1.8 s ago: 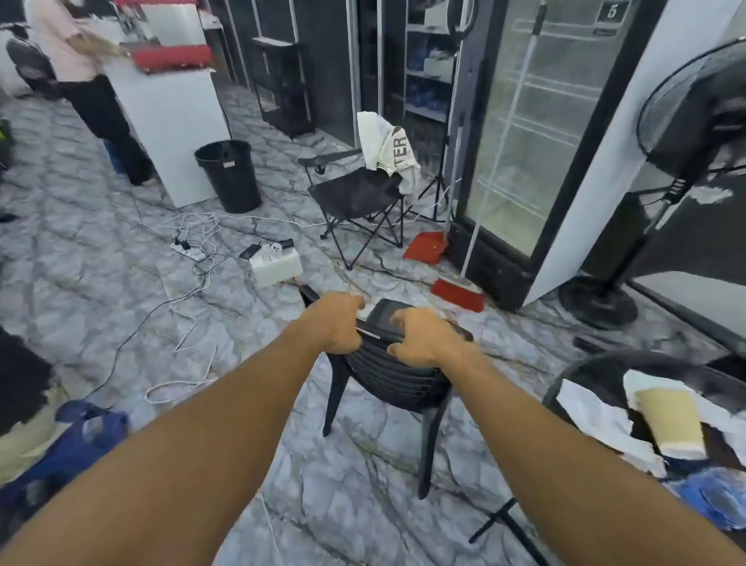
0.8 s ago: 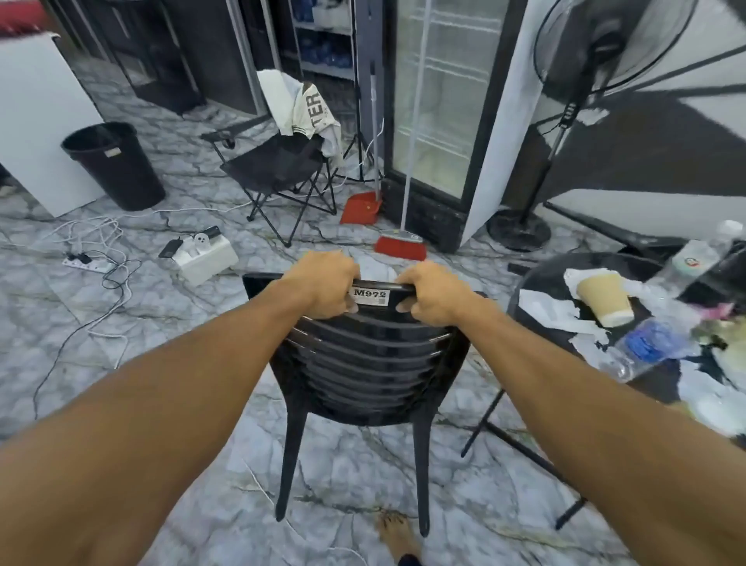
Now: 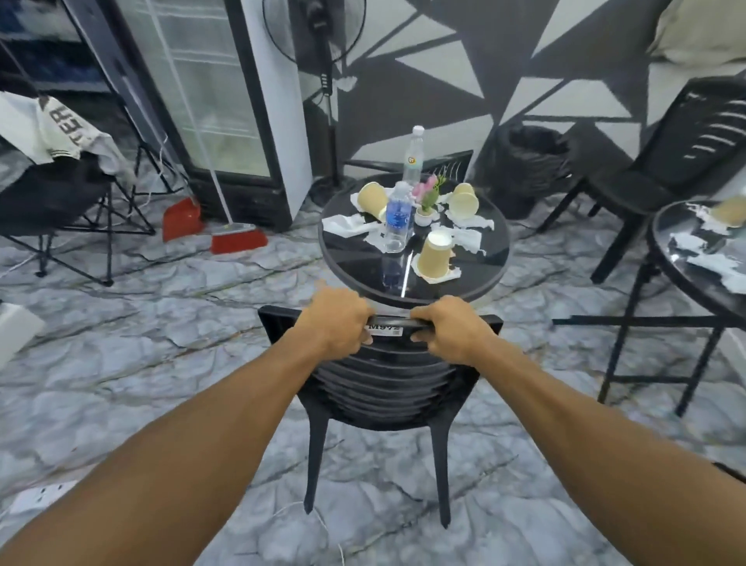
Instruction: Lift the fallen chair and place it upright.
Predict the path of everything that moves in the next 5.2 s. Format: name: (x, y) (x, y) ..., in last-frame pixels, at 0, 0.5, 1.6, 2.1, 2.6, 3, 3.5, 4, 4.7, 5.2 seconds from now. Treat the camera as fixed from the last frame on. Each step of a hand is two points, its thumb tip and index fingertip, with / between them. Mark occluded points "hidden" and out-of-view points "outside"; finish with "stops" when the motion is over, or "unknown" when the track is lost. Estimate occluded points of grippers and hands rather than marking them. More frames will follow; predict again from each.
black plastic chair: (382, 379) (393, 404) (414, 439) (422, 435) (435, 398) stops
left hand: (373, 331)/(362, 323) (389, 389)/(378, 389) (414, 477)/(410, 478) (513, 519)/(478, 462) (738, 425)/(711, 389) (721, 322)/(706, 300) (632, 204)/(621, 192) (561, 137)/(552, 132) (469, 111)/(456, 118) (437, 164)/(417, 163)
right hand: (419, 335)/(420, 334) (429, 396)/(445, 403) (487, 472)/(488, 473) (531, 510)/(510, 447) outside outside (679, 203)/(657, 193) (585, 133)/(570, 130) (476, 110)/(465, 110) (434, 158)/(421, 154)

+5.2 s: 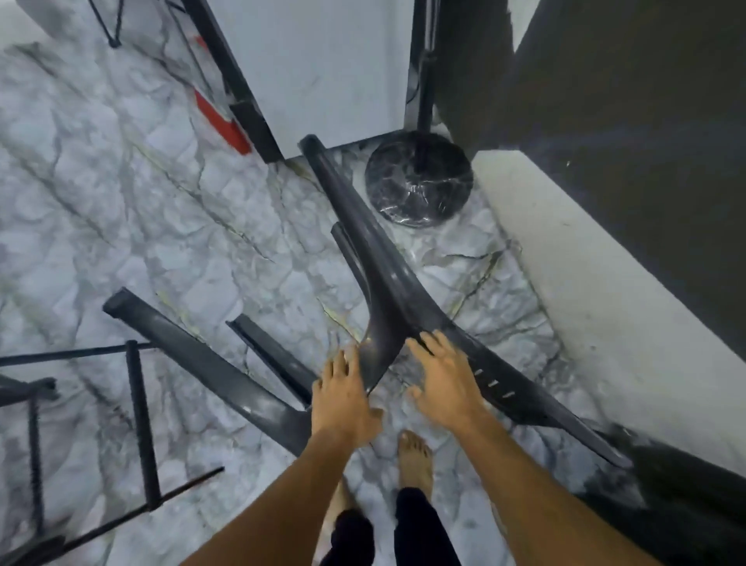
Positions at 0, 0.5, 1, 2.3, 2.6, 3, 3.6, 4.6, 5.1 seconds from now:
black plastic chair: (382, 333) (382, 334) (370, 309) hidden outside outside outside outside outside
left hand: (382, 401)/(351, 340) (444, 348)/(459, 306) (432, 339)/(443, 337) unknown
right hand: (405, 382)/(410, 331) (462, 369)/(474, 324) (493, 377)/(490, 364) (110, 428)/outside (97, 478)/(106, 438) (118, 382)/(116, 394) (271, 216)/(265, 242) (245, 213)/(207, 299) unknown

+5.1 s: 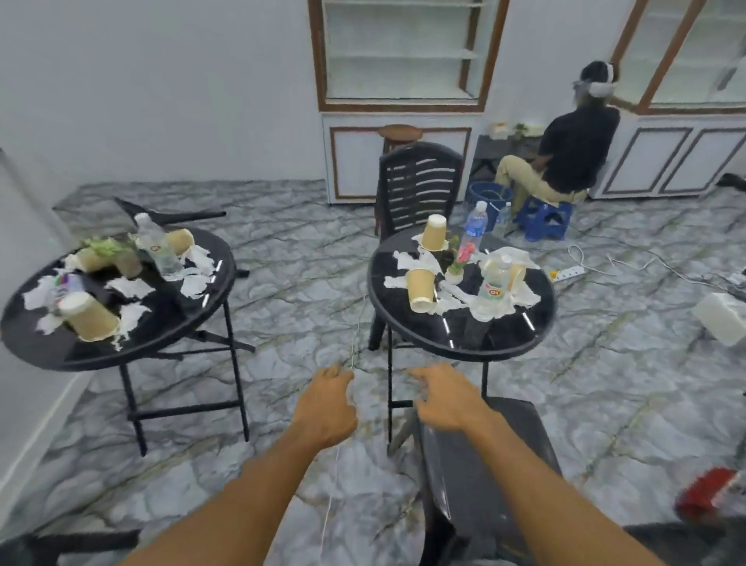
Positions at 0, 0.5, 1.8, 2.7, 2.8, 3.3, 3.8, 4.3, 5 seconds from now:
black plastic chair: (173, 219) (173, 219) (173, 219) (173, 219) (173, 219) (173, 219) (124, 258) (128, 234) (182, 204)
left hand: (355, 405)/(354, 373) (288, 288)/(285, 268) (234, 146)/(229, 143) (157, 131)/(153, 133) (146, 132)/(140, 136) (113, 168)/(107, 173) (112, 198)/(113, 198) (98, 164)/(99, 163) (160, 122)/(158, 122)
right hand: (422, 403)/(409, 382) (317, 282)/(314, 266) (255, 139)/(251, 137) (170, 119)/(164, 122) (156, 121)/(151, 124) (121, 166)/(116, 171) (120, 193)/(111, 196) (111, 174)/(101, 176) (155, 133)/(153, 130)

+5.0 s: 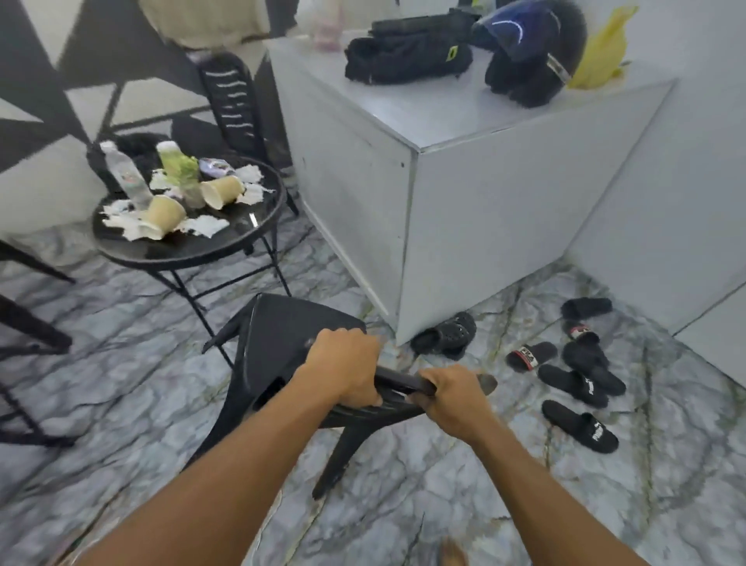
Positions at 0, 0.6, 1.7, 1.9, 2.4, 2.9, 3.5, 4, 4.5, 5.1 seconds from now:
black plastic chair: (303, 368) (287, 375) (287, 361) (286, 353) (266, 356) (271, 355) (272, 355) (267, 356) (307, 367) (307, 367)
left hand: (378, 389)/(360, 366) (241, 346)/(210, 350) (241, 363)/(221, 372) (251, 343)/(227, 343) (213, 352)/(188, 359) (226, 349)/(199, 359) (226, 351)/(200, 354) (132, 366)/(115, 342) outside outside
right hand: (414, 395)/(425, 396) (310, 320)/(314, 310) (312, 326)/(314, 319) (319, 309)/(315, 295) (279, 321)/(279, 304) (289, 319)/(292, 310) (288, 325)/(291, 313) (158, 344)/(169, 318) outside outside

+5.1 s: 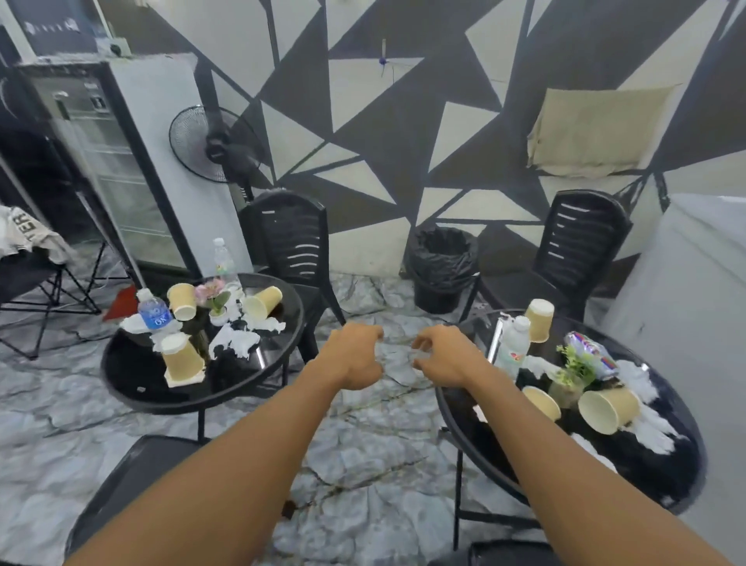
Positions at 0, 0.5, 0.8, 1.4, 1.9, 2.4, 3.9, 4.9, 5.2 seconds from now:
black plastic chair: (559, 266) (559, 266) (559, 266) (559, 266) (559, 266) (559, 259) (470, 284) (485, 304) (487, 307)
left hand: (380, 364)/(380, 334) (391, 244)/(394, 232) (416, 218)/(419, 208) (479, 181)/(487, 176) (551, 185)/(560, 181) (578, 196)/(590, 191) (495, 207)/(501, 204) (509, 215)/(504, 218) (506, 216)/(507, 220)
right hand: (410, 361)/(414, 348) (417, 247)/(419, 243) (433, 219)/(435, 217) (494, 184)/(499, 184) (565, 189)/(581, 184) (592, 199)/(614, 191) (472, 203)/(472, 201) (472, 215)/(472, 207) (476, 214)/(476, 210)

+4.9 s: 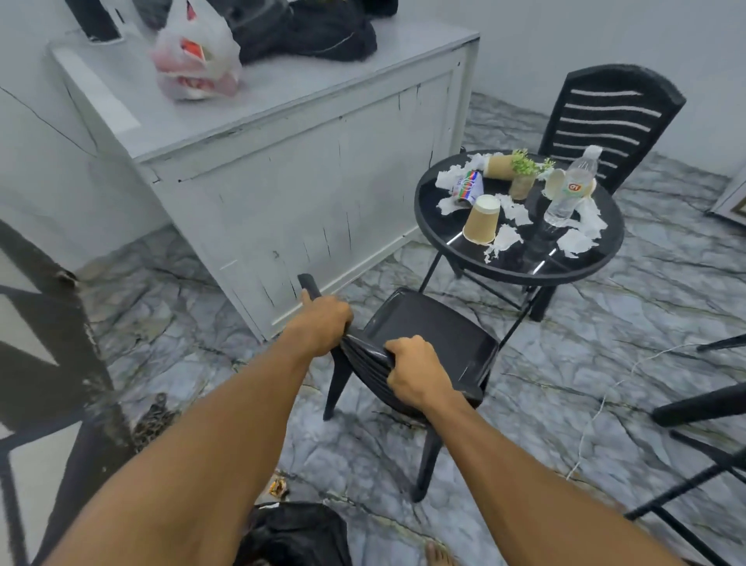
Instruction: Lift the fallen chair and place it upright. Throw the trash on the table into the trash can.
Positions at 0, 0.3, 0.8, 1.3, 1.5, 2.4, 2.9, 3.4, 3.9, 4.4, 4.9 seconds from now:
black plastic chair: (408, 356) (407, 354) (422, 340) stops
clear plastic bottle with white cap: (574, 187) (574, 187) (574, 187) (574, 187) (574, 187) (580, 173) (527, 165) (442, 227) (313, 543) outside hidden
left hand: (321, 324)/(332, 331) (322, 331)/(331, 325) (516, 289)/(506, 281) (627, 237)/(617, 210) (622, 210)/(612, 184) (609, 170)/(598, 157) (565, 151)/(547, 143) (500, 190)/(467, 181) (360, 483)/(292, 537) outside (282, 428)/(241, 425)
right hand: (405, 369)/(401, 370) (385, 370)/(384, 369) (568, 322)/(567, 313) (675, 239)/(671, 224) (661, 217)/(657, 204) (618, 169)/(605, 159) (557, 171)/(537, 162) (476, 231)/(441, 210) (370, 469)/(307, 482) (271, 545)/(225, 559) (292, 412)/(252, 413)

